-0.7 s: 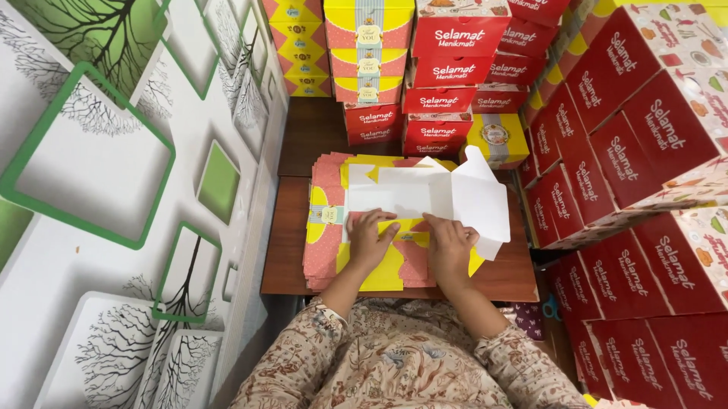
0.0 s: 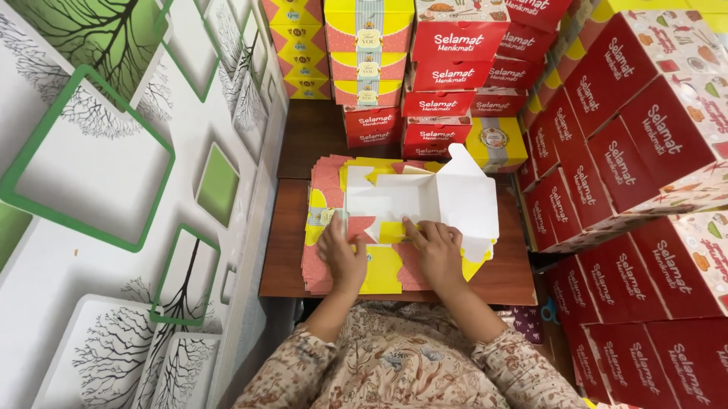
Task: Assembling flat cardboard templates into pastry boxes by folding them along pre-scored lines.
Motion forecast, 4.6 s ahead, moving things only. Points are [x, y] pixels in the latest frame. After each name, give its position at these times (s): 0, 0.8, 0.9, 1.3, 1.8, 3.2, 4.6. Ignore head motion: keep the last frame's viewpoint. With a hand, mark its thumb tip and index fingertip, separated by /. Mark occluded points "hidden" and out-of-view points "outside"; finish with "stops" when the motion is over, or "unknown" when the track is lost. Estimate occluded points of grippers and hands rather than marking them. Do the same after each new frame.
yellow and pink pastry box with white interior: [409, 204] [412, 202] [412, 201] [417, 198] [399, 193] [404, 205] [403, 209]
left hand: [358, 235]/[340, 212] [397, 241]/[410, 229] [398, 244]/[410, 220] [387, 226]/[399, 212] [421, 216]/[415, 198] [410, 243]/[420, 231] [407, 254]/[420, 234]
right hand: [417, 239]/[403, 222] [422, 236]/[410, 222] [423, 236]/[412, 222] [420, 236]/[419, 213] [412, 265]/[409, 247] [432, 238]/[428, 243] [431, 239]/[423, 237]

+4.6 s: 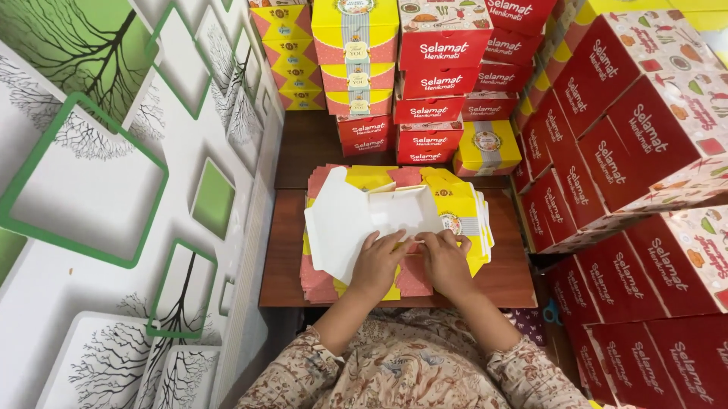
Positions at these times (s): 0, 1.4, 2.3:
yellow and pink pastry box with white interior: [395, 216] [374, 218] [378, 218]
left hand: [401, 260]/[413, 240] [411, 253]/[404, 234] [404, 243]/[404, 236]
right hand: [424, 244]/[416, 242] [419, 232]/[425, 214] [415, 231]/[414, 214]

